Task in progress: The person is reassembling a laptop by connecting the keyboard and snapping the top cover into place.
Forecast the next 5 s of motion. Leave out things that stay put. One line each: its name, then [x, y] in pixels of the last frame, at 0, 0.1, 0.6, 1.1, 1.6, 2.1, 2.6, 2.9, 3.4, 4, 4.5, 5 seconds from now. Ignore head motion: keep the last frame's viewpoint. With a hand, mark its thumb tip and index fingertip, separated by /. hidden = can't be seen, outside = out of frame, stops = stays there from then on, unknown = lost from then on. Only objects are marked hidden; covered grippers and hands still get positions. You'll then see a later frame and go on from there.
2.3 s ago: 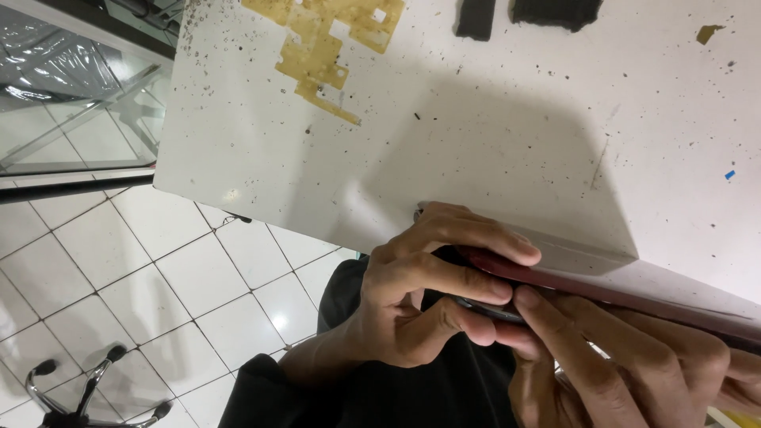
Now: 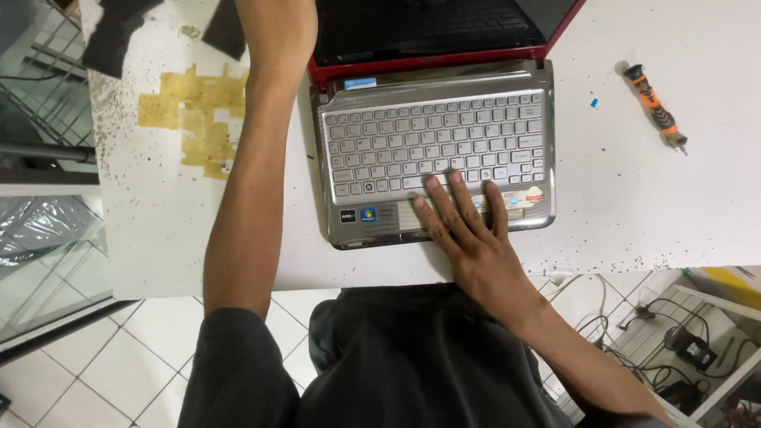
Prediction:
red laptop: [434, 101] [435, 99] [415, 145] stops
silver keyboard top cover: [436, 155] [436, 155] [439, 143] [430, 143] [431, 149] [430, 153] [438, 151] [444, 131] [406, 73] [422, 42] stops
left hand: outside outside [441, 139]/[438, 111] [434, 139]/[396, 71] [408, 96]/[395, 81] [393, 86]/[386, 83] [358, 88]/[383, 82] [320, 63]/[360, 67] [301, 101]/[314, 66] [299, 70]/[257, 96] [303, 66]/[291, 80] [301, 68]/[287, 79]
right hand: [476, 236]/[419, 198] [478, 237]/[419, 198] [445, 171]/[447, 139] [446, 172]/[480, 108] [431, 250]/[406, 128] [428, 248]/[391, 171] [430, 225]/[410, 222] [436, 191]/[417, 189] [494, 33]/[431, 41] [585, 19]/[611, 13] [556, 37]/[566, 44] [558, 40]/[564, 45]

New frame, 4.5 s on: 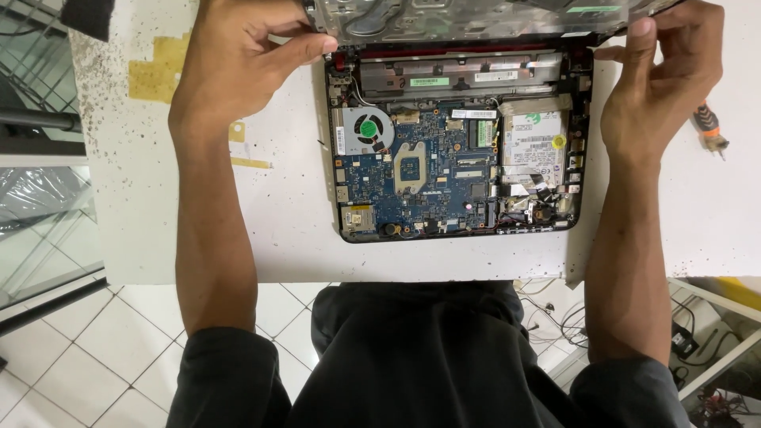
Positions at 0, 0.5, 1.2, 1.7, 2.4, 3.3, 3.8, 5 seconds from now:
silver keyboard top cover: [476, 18] [479, 20] [495, 51] [496, 47] [502, 56] [468, 140] [459, 139] [462, 132]
left hand: [336, 38]/[321, 54] [334, 40]/[317, 52] [334, 66]/[343, 37] [336, 65]/[334, 47] [341, 66]/[336, 55] [330, 91]/[333, 83] [325, 92]/[330, 99] [325, 82]/[326, 105]
right hand: [646, 18]/[650, 28] [652, 23]/[649, 29] [643, 38]/[643, 14] [658, 35]/[639, 26] [662, 49]/[632, 38] [588, 85]/[597, 84] [593, 96]/[581, 89] [604, 95]/[578, 47]

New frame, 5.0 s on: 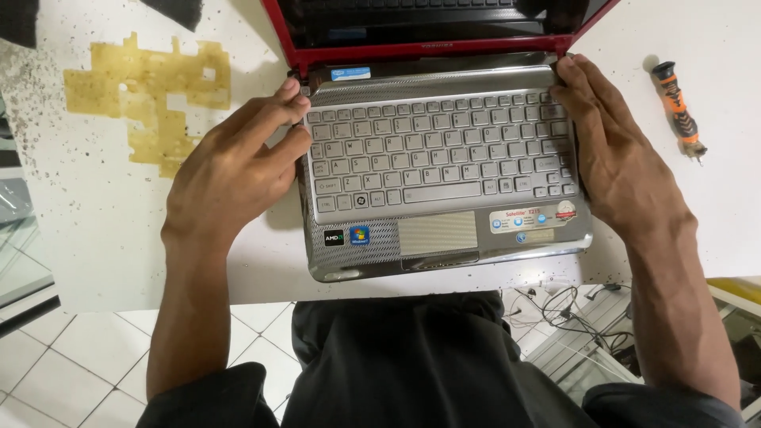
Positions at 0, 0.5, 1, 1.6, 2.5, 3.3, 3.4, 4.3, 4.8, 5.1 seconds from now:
silver keyboard top cover: [442, 164] [429, 170] [437, 170] [443, 180] [436, 170] [437, 165] [437, 165] [430, 173] [426, 174] [423, 172]
left hand: [291, 114]/[293, 140] [272, 133]/[314, 105] [263, 142]/[340, 99] [246, 150]/[342, 101] [267, 140]/[346, 101] [281, 136]/[337, 106] [299, 135]/[344, 104] [453, 144]/[454, 84] [489, 141]/[515, 98] [501, 261]/[559, 152]
right hand: [587, 123]/[559, 72] [568, 144]/[539, 94] [565, 133]/[542, 97] [577, 181]/[555, 165] [558, 70]/[564, 100] [568, 80]/[578, 108] [568, 81]/[559, 93] [564, 79]/[557, 91] [554, 86]/[553, 101] [557, 81]/[559, 102]

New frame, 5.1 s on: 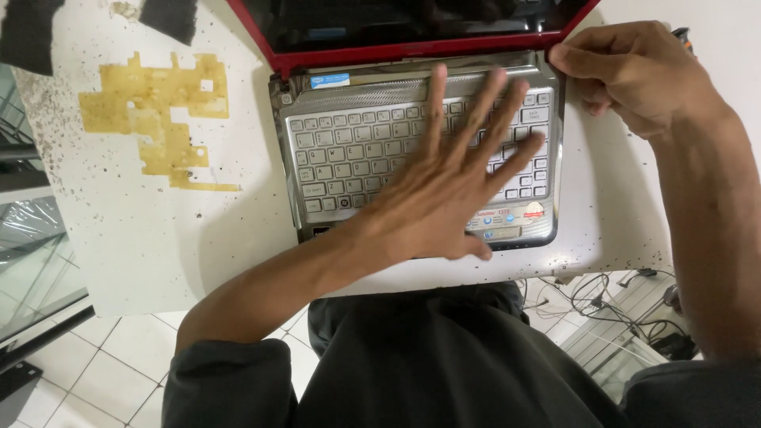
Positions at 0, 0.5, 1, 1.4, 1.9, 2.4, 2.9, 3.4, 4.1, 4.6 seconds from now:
silver keyboard top cover: [416, 162] [424, 168] [429, 164] [432, 166] [426, 169] [416, 168] [412, 170] [415, 167] stops
left hand: [494, 251]/[550, 135] [503, 224]/[566, 220] [544, 259]/[586, 230] [534, 245]/[584, 246] [518, 254]/[580, 228] [496, 239]/[545, 225] [476, 239]/[544, 224] [492, 236]/[540, 226] [478, 246]/[524, 235] [484, 234]/[498, 245]
right hand: [553, 58]/[555, 81] [564, 47]/[573, 97] [557, 53]/[570, 96] [564, 51]/[570, 98] [561, 48]/[556, 94] [546, 48]/[552, 89] [555, 46]/[549, 89] [552, 58]/[556, 85] [542, 68]/[554, 89] [539, 93]/[553, 85]

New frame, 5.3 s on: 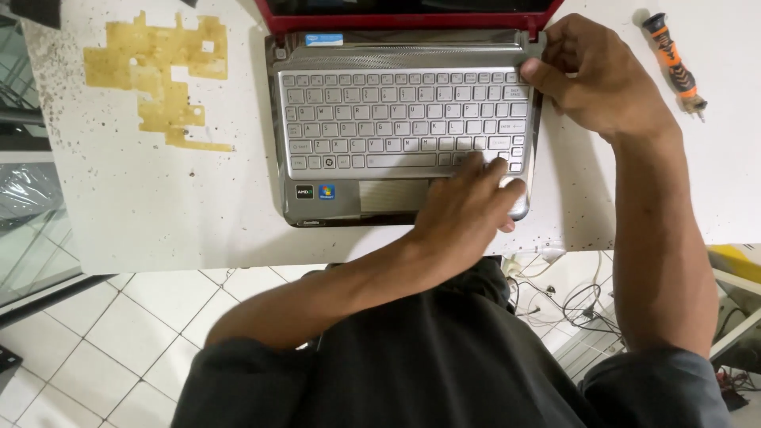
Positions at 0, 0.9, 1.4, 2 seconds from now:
left hand: [495, 206]/[500, 200] [421, 223]/[386, 189] [370, 223]/[318, 183] [311, 205]/[280, 174]

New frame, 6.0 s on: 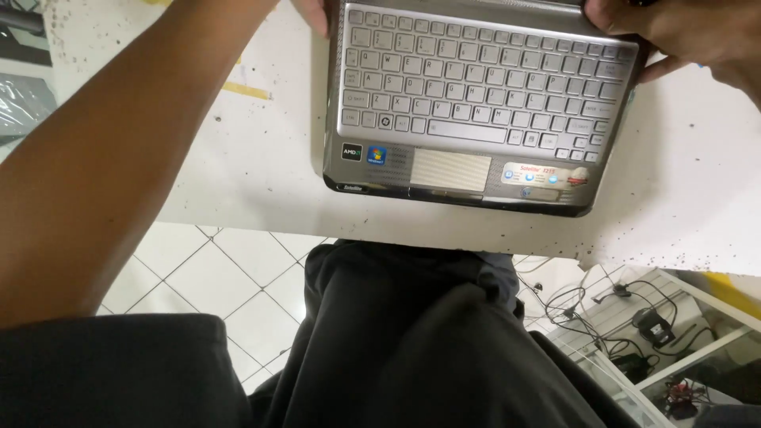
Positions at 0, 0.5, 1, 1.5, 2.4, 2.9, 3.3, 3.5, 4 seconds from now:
red laptop: [473, 77] [469, 75] outside stops
silver keyboard top cover: [473, 95] [468, 93] [473, 94] [479, 99] [463, 187] [476, 209] [487, 193] [493, 183] [494, 183]
right hand: [585, 10]/[591, 22] [605, 3]/[615, 15] unknown

